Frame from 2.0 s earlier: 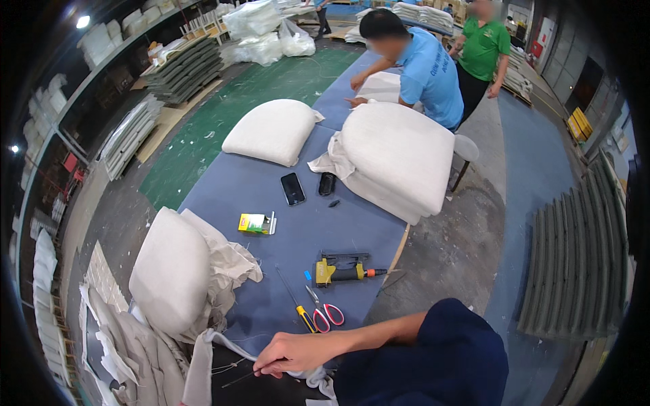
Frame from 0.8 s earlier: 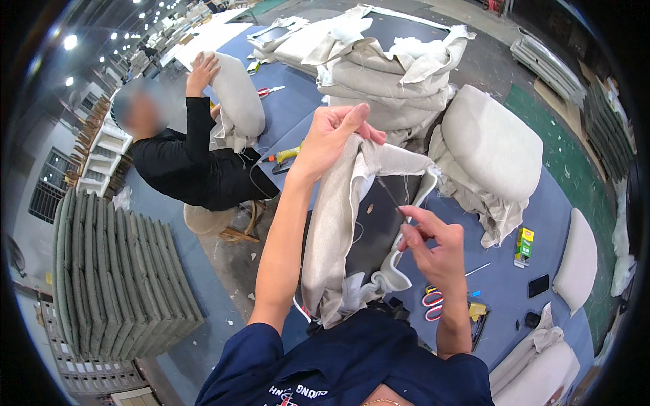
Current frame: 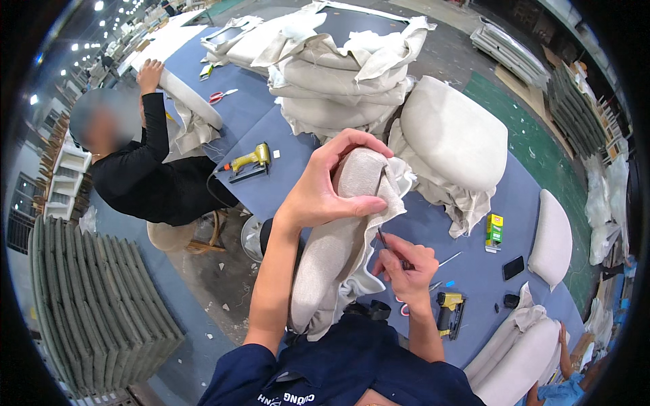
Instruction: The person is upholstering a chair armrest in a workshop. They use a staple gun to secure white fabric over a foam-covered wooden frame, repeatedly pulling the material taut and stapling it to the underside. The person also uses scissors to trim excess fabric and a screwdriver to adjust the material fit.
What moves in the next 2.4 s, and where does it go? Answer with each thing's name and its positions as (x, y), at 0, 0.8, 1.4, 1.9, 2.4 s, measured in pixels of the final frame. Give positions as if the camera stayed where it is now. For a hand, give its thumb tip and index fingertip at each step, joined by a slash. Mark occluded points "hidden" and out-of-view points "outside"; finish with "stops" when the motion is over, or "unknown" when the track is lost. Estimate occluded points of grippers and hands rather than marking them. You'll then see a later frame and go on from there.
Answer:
fabric-covered padded chair panel: (343, 239) (385, 267) (346, 256) (347, 227) (380, 216)
thin metal awl tool: (384, 242) (433, 289) (423, 252) (402, 280) (402, 280)
left hand: (382, 206)/(383, 151) (443, 252)/(451, 211) (408, 215)/(407, 161) (336, 260)/(312, 212) (318, 255)/(303, 221)
right hand: (382, 251)/(378, 236) (425, 280)/(422, 289) (423, 266)/(420, 269) (438, 202)/(445, 191) (456, 165)/(466, 154)

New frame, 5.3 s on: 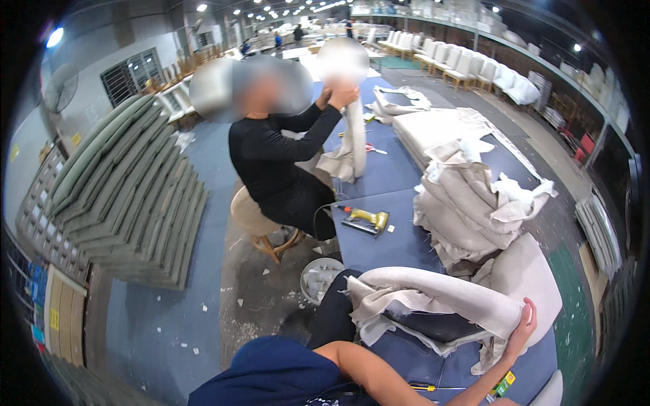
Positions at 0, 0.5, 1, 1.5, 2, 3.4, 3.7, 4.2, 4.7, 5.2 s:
fabric-covered padded chair panel: (439, 307) (441, 313) (460, 310) (452, 313) (454, 312) (470, 306) (471, 307) (471, 302) (479, 307) (472, 310)
yellow and black pneumatic staple gun: hidden hidden hidden hidden hidden outside outside (503, 339) (521, 337) (506, 339)
right hand: (528, 307)/(521, 302) (519, 322)/(519, 315) (537, 334)/(534, 318) (521, 328)/(530, 331) (529, 334)/(531, 323) outside outside (493, 332)/(499, 333) (512, 331)/(516, 331) (495, 337)/(499, 340)

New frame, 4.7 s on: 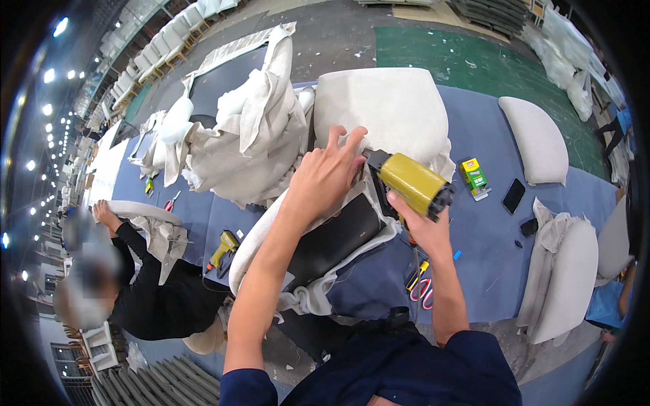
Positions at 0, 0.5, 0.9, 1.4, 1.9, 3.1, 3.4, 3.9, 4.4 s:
fabric-covered padded chair panel: (327, 233) (325, 243) (321, 231) (312, 242) (313, 247) (307, 255) (304, 251) (305, 252) (302, 263)
yellow and black pneumatic staple gun: (410, 184) (402, 197) (409, 203) (395, 200) (379, 221) (370, 234) (375, 239) (369, 235) (360, 255)
left hand: (356, 159)/(359, 134) (353, 180)/(370, 140) (349, 145)/(350, 137) (342, 176)/(338, 139) (330, 196)/(347, 144) (320, 210)/(333, 170) (318, 210)/(325, 169) (317, 213)/(310, 179) (307, 236)/(320, 194)
right hand: (391, 197)/(397, 184) (387, 213)/(396, 205) (387, 212)/(392, 205) (376, 208)/(382, 198) (361, 233)/(367, 220) (349, 248)/(354, 239) (355, 250)/(362, 241) (347, 249)/(356, 235) (337, 266)/(345, 257)

